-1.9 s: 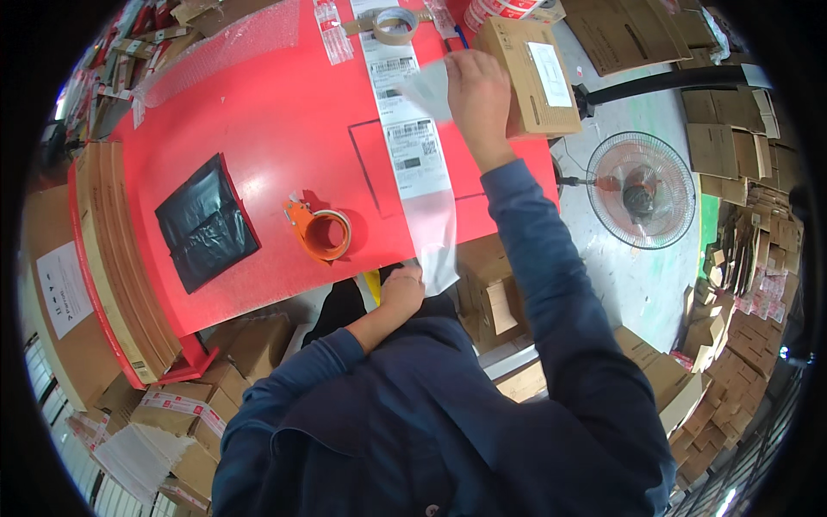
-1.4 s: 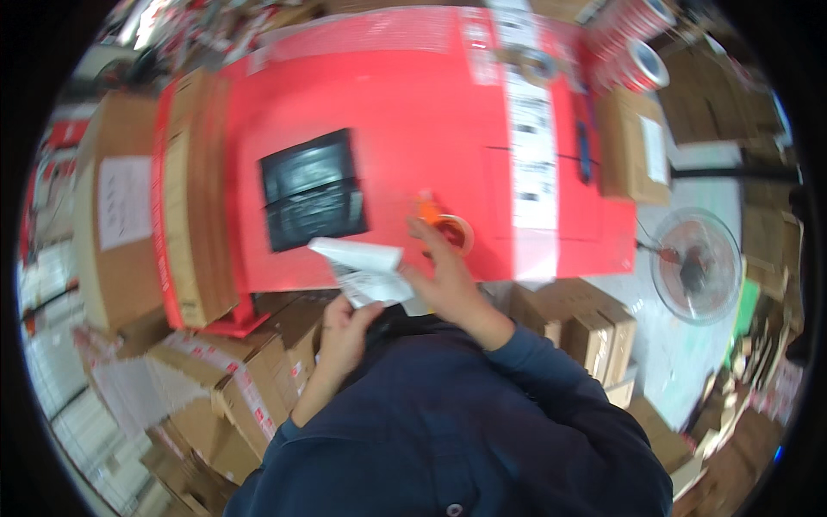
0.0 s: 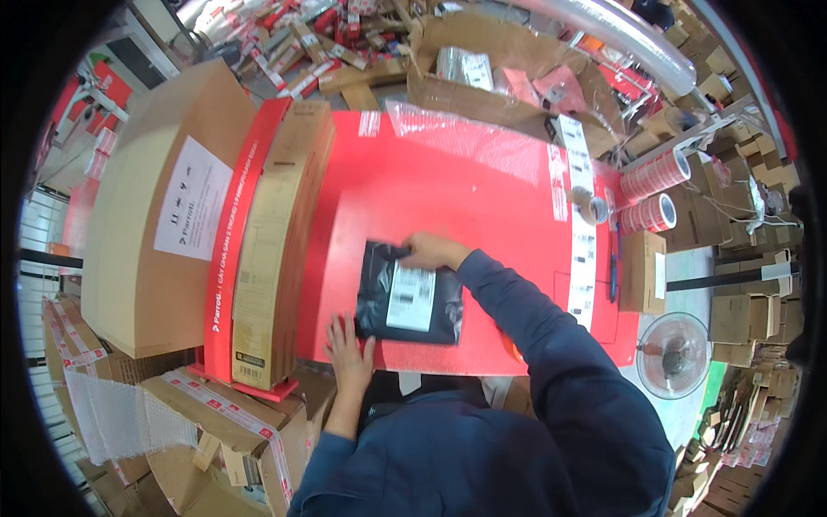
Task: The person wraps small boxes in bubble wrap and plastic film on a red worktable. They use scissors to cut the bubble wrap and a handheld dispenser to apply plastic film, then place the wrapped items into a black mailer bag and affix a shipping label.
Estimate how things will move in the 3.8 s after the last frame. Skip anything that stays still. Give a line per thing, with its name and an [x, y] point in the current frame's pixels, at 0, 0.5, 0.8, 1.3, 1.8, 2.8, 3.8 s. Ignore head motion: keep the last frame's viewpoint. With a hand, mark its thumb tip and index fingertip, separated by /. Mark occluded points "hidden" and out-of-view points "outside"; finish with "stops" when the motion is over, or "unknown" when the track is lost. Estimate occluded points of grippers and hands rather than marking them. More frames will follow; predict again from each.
white shipping label: [411, 297] [424, 5] [424, 5] hidden hidden hidden hidden
black mailer bag: [410, 293] [252, 76] [252, 76] hidden hidden hidden hidden
long bubble wrap sheet: [123, 416] [123, 416] [118, 410] [144, 448] [141, 434] [188, 473] [235, 444]
left hand: [372, 341]/[346, 314] [181, 413]/[187, 404] [145, 374]/[137, 399] [233, 469]/[233, 469] [213, 459]/[209, 440] [96, 379]/[95, 378] [134, 419]/[124, 409]
right hand: [402, 253]/[405, 239] [468, 209]/[466, 218] [356, 319]/[360, 318] [150, 419]/[148, 402] [127, 372]/[135, 366] [135, 401]/[158, 403] [247, 451]/[261, 447]

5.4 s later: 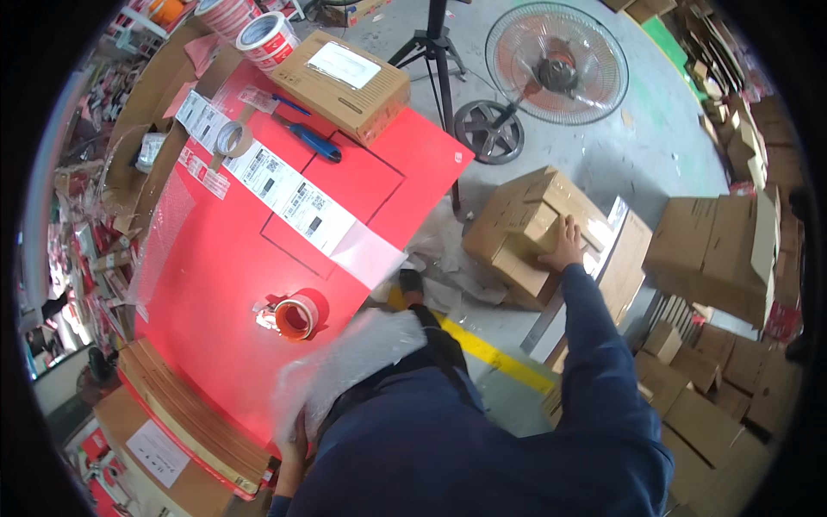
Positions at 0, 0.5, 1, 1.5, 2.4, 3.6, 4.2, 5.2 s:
long bubble wrap sheet: [346, 366] [338, 345] [267, 356] [311, 363] [259, 337] [241, 323] [241, 323] [270, 348]
small brown Parroti box: [532, 252] [495, 251] [247, 454] [264, 346] [279, 369] [275, 353] [270, 357] [245, 338]
orange tape dispenser: [291, 317] [291, 317] [291, 317] [296, 300] [242, 241] stops
left hand: [307, 408]/[305, 393] [326, 394]/[315, 380] [276, 390]/[282, 387] [264, 387]/[269, 377] [271, 389]/[272, 385] [248, 365]/[259, 367] [227, 366]/[237, 385] [281, 357]/[289, 347]
right hand: [540, 263]/[563, 214] [530, 266]/[541, 214] [294, 434]/[239, 390] [305, 313]/[303, 282] [308, 350]/[326, 338] [276, 326]/[292, 304] [271, 282]/[294, 292] [296, 290]/[271, 289]

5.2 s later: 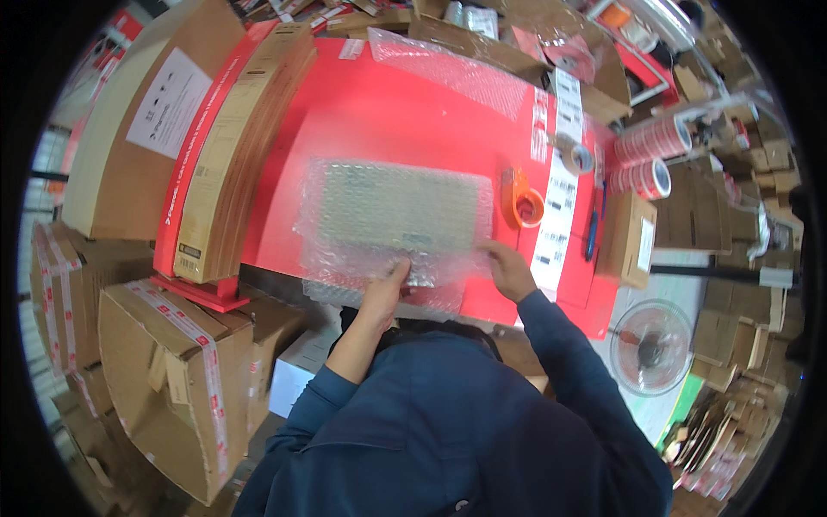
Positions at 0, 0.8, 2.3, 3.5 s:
long bubble wrap sheet: [392, 239] [372, 227] [368, 217] [345, 229]
small brown Parroti box: [398, 209] [390, 190] [377, 191] [369, 211]
left hand: [403, 261]/[409, 264] [399, 231]/[398, 225] [350, 222]/[399, 213] [343, 227]/[354, 226]
right hand: [490, 262]/[487, 240] [413, 223]/[415, 147] [417, 230]/[416, 175] [388, 215]/[403, 163]

